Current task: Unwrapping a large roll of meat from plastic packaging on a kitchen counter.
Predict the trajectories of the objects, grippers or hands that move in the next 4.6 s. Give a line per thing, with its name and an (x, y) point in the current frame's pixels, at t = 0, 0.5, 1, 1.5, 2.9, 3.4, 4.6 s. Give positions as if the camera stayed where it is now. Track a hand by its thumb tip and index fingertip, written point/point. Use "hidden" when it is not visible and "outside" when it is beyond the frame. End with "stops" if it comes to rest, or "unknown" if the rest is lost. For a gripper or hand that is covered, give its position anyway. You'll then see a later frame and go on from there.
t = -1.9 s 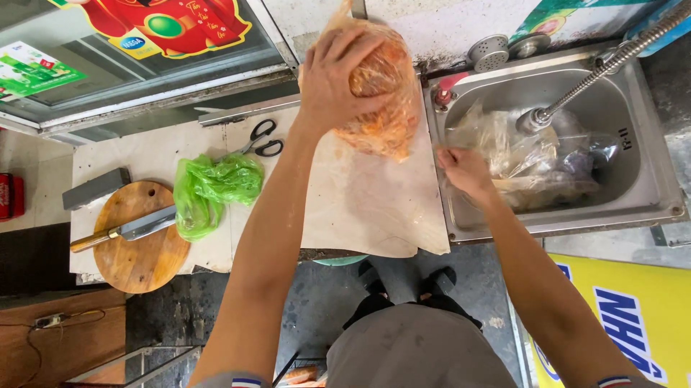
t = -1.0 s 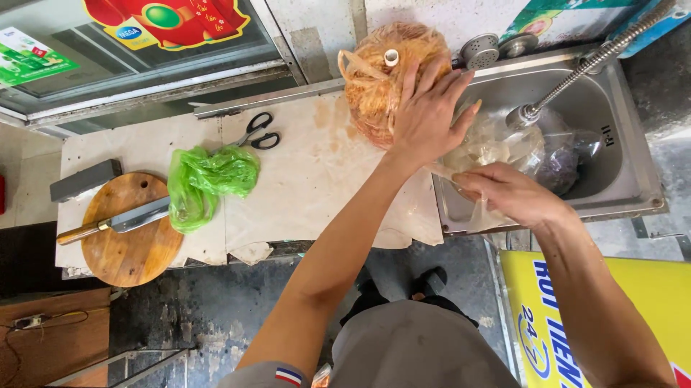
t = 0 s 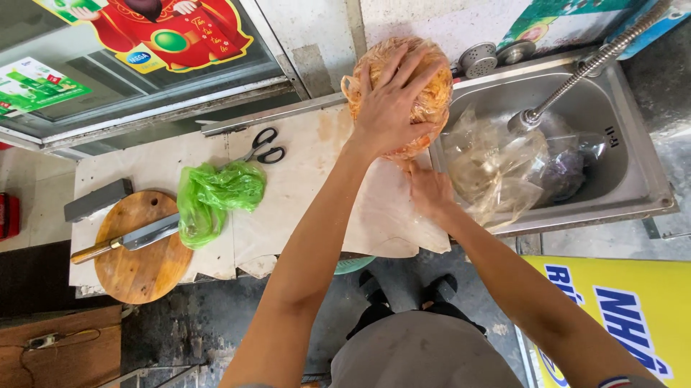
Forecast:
large wrapped orange meat roll: (399, 97) (402, 95) (409, 92) (410, 93) (395, 122) (398, 117) (377, 93)
clear plastic wrap: (488, 170) (486, 180) (489, 177) (543, 166) (499, 140) (503, 170) (516, 176)
left hand: (434, 131)/(442, 64) (435, 110)/(433, 48) (452, 118)/(447, 64) (449, 138)/(456, 120) (372, 135)/(360, 94) (434, 154)/(426, 92) (410, 67)/(364, 39)
right hand: (406, 172)/(413, 163) (420, 178)/(423, 184) (480, 198)/(477, 198) (634, 125)/(606, 135) (557, 15)/(543, 31) (554, 134)/(573, 148) (422, 164)/(431, 143)

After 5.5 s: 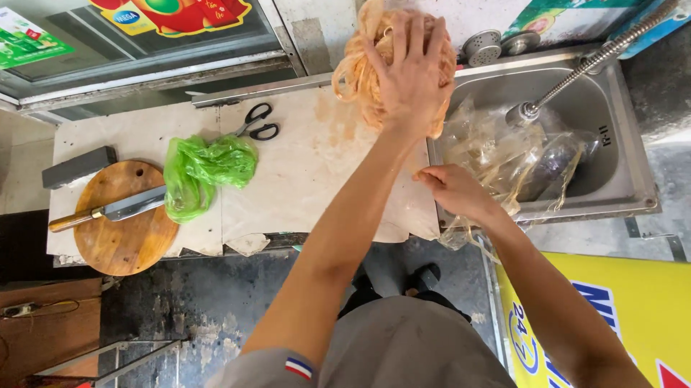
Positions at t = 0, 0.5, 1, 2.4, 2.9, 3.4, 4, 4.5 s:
large wrapped orange meat roll: (399, 71) (402, 72) (402, 67) (413, 65) (407, 88) (406, 79) (396, 88) (373, 113)
clear plastic wrap: (499, 167) (500, 166) (495, 156) (506, 162) (492, 159) (472, 148) (488, 141) (498, 152)
left hand: (449, 88)/(444, 24) (456, 58)/(453, 17) (443, 98)/(445, 23) (457, 115)/(457, 77) outside (389, 30)/(386, 11) outside outside
right hand: (425, 178)/(418, 177) (468, 173)/(463, 174) (450, 165)/(455, 160) (558, 149)/(549, 174) (423, 64)/(429, 40) outside/(407, 30) outside/(517, 12) (613, 99)/(595, 107)

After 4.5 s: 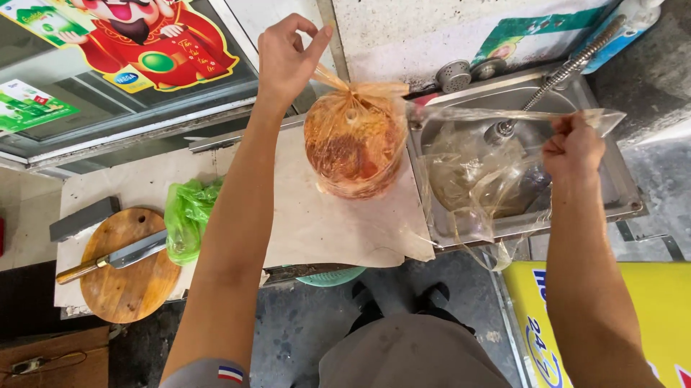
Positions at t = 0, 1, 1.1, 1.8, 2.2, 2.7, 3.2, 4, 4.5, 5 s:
large wrapped orange meat roll: (354, 142) (344, 139) (337, 140) (329, 153) (333, 150) (328, 130) (311, 137) (323, 131) (317, 144) (305, 134)
clear plastic wrap: (480, 167) (484, 186) (483, 183) (469, 175) (462, 175) (468, 191) (486, 169) (475, 179) (459, 190) (474, 179)
left hand: (325, 31)/(313, 39) (351, 182)/(359, 162) (323, 190)/(336, 175) (346, 157)/(345, 143) (337, 173)/(337, 164) (323, 172)/(322, 168) (235, 139)/(236, 125) (356, 145)/(332, 118) (316, 177)/(305, 134) (256, 154)/(224, 132)
right hand: (574, 110)/(559, 119) (426, 138)/(430, 148) (433, 144)/(439, 156) (354, 189)/(364, 170) (366, 184)/(375, 187) (405, 182)/(421, 185) (557, 133)/(564, 137) (348, 202)/(346, 194) (457, 173)/(458, 174) (503, 150)/(517, 146)

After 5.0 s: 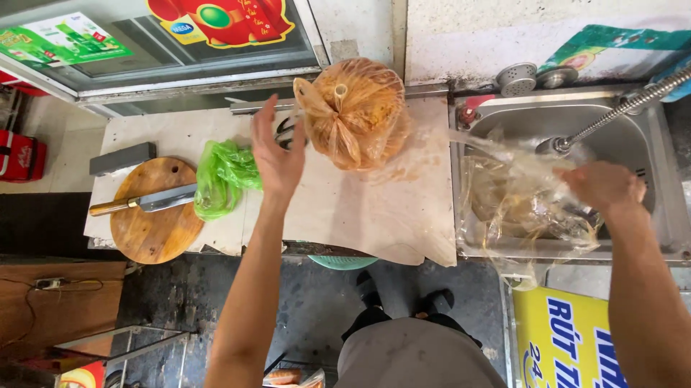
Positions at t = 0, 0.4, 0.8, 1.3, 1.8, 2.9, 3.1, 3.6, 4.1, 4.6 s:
large wrapped orange meat roll: (356, 112) (355, 109) (343, 121) (350, 127) (359, 118) (337, 120) (337, 118) (335, 114) (335, 122) (333, 121)
clear plastic wrap: (518, 192) (526, 191) (515, 200) (519, 198) (527, 199) (508, 198) (538, 197) (522, 190) (515, 195) (525, 192)
left hand: (302, 124)/(275, 95) (401, 151)/(405, 113) (334, 170)/(335, 156) (327, 120)/(309, 87) (387, 137)/(362, 99) (326, 160)/(306, 109) (354, 151)/(324, 102) (368, 140)/(334, 95) (283, 146)/(239, 99) (348, 142)/(323, 111)
right hand: (558, 167)/(574, 165) (415, 149)/(422, 127) (483, 162)/(480, 163) (589, 175)/(599, 173) (363, 197)/(376, 179) (554, 177)/(570, 153) (447, 176)/(454, 161) (388, 179)/(393, 185) (557, 181)/(552, 187) (471, 179)/(485, 160)

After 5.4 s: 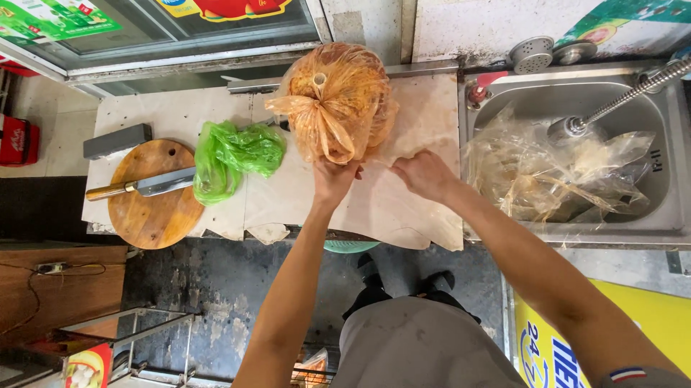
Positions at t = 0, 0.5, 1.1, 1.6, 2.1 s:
large wrapped orange meat roll: (338, 102) (329, 96) (334, 91) (326, 89) (328, 104)
left hand: (357, 154)/(355, 155) (284, 121)/(285, 127) (392, 136)/(378, 158) (339, 151)/(335, 161) (274, 96)/(275, 100)
right hand: (398, 170)/(401, 170) (486, 161)/(483, 157) (388, 175)/(398, 153) (445, 166)/(451, 169) (584, 159)/(588, 160)

